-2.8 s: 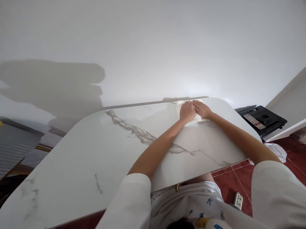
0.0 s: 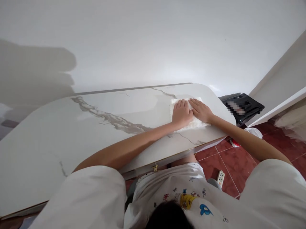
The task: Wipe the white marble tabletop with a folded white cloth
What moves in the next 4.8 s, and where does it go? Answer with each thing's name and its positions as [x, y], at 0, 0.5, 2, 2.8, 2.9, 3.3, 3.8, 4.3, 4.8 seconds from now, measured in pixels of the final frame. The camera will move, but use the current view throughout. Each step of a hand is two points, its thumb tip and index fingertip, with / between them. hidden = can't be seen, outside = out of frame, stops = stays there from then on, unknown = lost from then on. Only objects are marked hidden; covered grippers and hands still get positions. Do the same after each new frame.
folded white cloth: [190, 114] [207, 127] [199, 89] [220, 118] [221, 126] [175, 140] [30, 184] [31, 140] [64, 108]
left hand: [189, 110]/[187, 101] [207, 121]/[202, 111] [201, 85]/[199, 82] [223, 114]/[219, 105] [223, 120]/[219, 110] [177, 138]/[177, 123] [12, 183]/[28, 154] [11, 135]/[26, 121] [53, 102]/[61, 95]
right hand: [190, 108]/[187, 101] [207, 120]/[200, 110] [202, 85]/[198, 82] [224, 114]/[218, 105] [224, 119]/[218, 110] [178, 136]/[177, 122] [11, 186]/[36, 151] [7, 135]/[31, 118] [54, 102]/[63, 96]

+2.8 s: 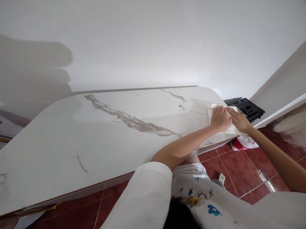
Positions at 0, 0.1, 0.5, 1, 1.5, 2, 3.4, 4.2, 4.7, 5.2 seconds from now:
folded white cloth: [226, 120] [227, 128] [185, 140] [50, 175] [47, 134] [77, 104] [42, 174] [99, 108] [100, 98] [91, 115]
left hand: [229, 116]/[225, 108] [229, 122]/[225, 112] [187, 137]/[187, 123] [35, 173]/[47, 147] [31, 128]/[43, 115] [68, 98]/[74, 91] [45, 165]/[58, 143] [91, 103]/[96, 95] [94, 91]/[102, 88] [84, 111]/[92, 101]
right hand: [230, 116]/[224, 108] [230, 121]/[224, 112] [188, 136]/[186, 122] [35, 176]/[57, 144] [28, 127]/[49, 113] [69, 98]/[77, 93] [44, 171]/[55, 143] [97, 102]/[98, 96] [99, 91]/[104, 92] [86, 112]/[92, 101]

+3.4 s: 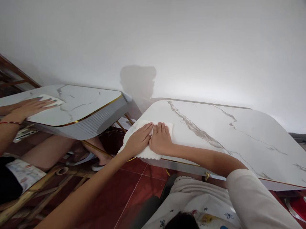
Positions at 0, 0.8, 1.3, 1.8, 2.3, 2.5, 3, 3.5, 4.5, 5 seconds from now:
folded white cloth: [148, 139] [172, 110] [173, 104] [169, 114] [158, 140] [174, 145] [185, 118] [185, 105] [181, 122] [190, 149]
left hand: [150, 135]/[155, 126] [170, 106]/[173, 102] [173, 100]/[176, 99] [167, 111]/[171, 106] [159, 136]/[164, 126] [172, 139]/[178, 129] [184, 114]/[186, 109] [183, 101]/[186, 99] [179, 120]/[183, 113] [189, 144]/[192, 132]
right hand: [150, 138]/[156, 125] [174, 107]/[174, 103] [175, 100]/[176, 101] [168, 112]/[172, 106] [158, 139]/[163, 128] [173, 144]/[177, 131] [187, 115]/[186, 111] [187, 101]/[186, 102] [182, 120]/[185, 113] [193, 147]/[193, 134]

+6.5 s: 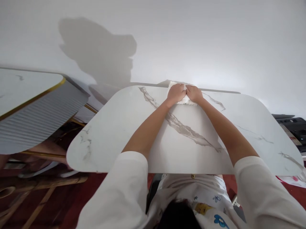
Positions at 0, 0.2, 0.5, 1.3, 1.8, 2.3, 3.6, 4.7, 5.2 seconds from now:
folded white cloth: [183, 93] [183, 101] [180, 126] [207, 129] [201, 98] [200, 95] [232, 154] [208, 96] [209, 105]
left hand: [184, 91]/[185, 89] [183, 98]/[185, 91] [180, 123]/[181, 112] [209, 125]/[205, 113] [202, 95]/[202, 90] [202, 90]/[202, 92] [236, 148]/[230, 131] [210, 89]/[210, 94] [212, 102]/[213, 98]
right hand: [187, 89]/[184, 89] [186, 97]/[184, 92] [183, 122]/[181, 112] [212, 124]/[206, 115] [206, 94]/[201, 89] [204, 89]/[200, 89] [237, 146]/[229, 131] [212, 90]/[210, 93] [214, 102]/[210, 96]

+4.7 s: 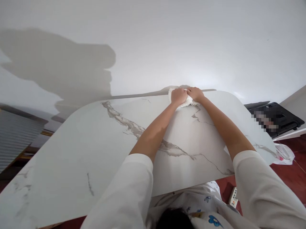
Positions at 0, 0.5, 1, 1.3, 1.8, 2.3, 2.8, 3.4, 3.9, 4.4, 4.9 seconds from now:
folded white cloth: [184, 98] [186, 108] [197, 155] [219, 155] [209, 115] [199, 98] [199, 101] [214, 140] [235, 140] [211, 102] [206, 96]
left hand: [184, 91]/[186, 95] [186, 105]/[187, 100] [198, 149]/[195, 132] [221, 150]/[214, 132] [213, 110]/[207, 102] [202, 92]/[200, 93] [204, 98]/[202, 93] [217, 137]/[213, 122] [240, 133]/[233, 120] [216, 98]/[214, 95] [210, 90]/[209, 91]
right hand: [187, 90]/[186, 94] [189, 104]/[185, 98] [202, 147]/[195, 133] [222, 147]/[212, 133] [214, 108]/[207, 101] [204, 91]/[199, 90] [206, 96]/[202, 91] [219, 133]/[211, 121] [240, 129]/[230, 118] [217, 97]/[211, 92] [211, 89]/[207, 90]

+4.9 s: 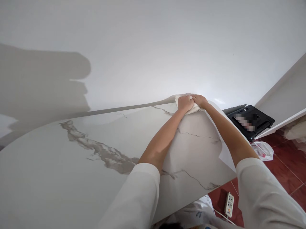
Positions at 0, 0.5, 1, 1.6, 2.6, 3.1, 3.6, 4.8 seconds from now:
folded white cloth: [188, 104] [196, 119] [220, 156] [217, 117] [206, 108] [226, 139] [147, 179] [58, 133]
left hand: [191, 99]/[191, 100] [199, 115]/[196, 109] [224, 150]/[217, 135] [223, 113]/[219, 108] [209, 106]/[207, 101] [231, 138]/[224, 126] [144, 185]/[151, 157] [46, 128]/[61, 116]
right hand: [193, 98]/[189, 98] [200, 112]/[196, 106] [224, 145]/[216, 133] [222, 111]/[217, 106] [210, 104]/[206, 99] [230, 133]/[222, 124] [148, 174]/[146, 154] [49, 129]/[67, 117]

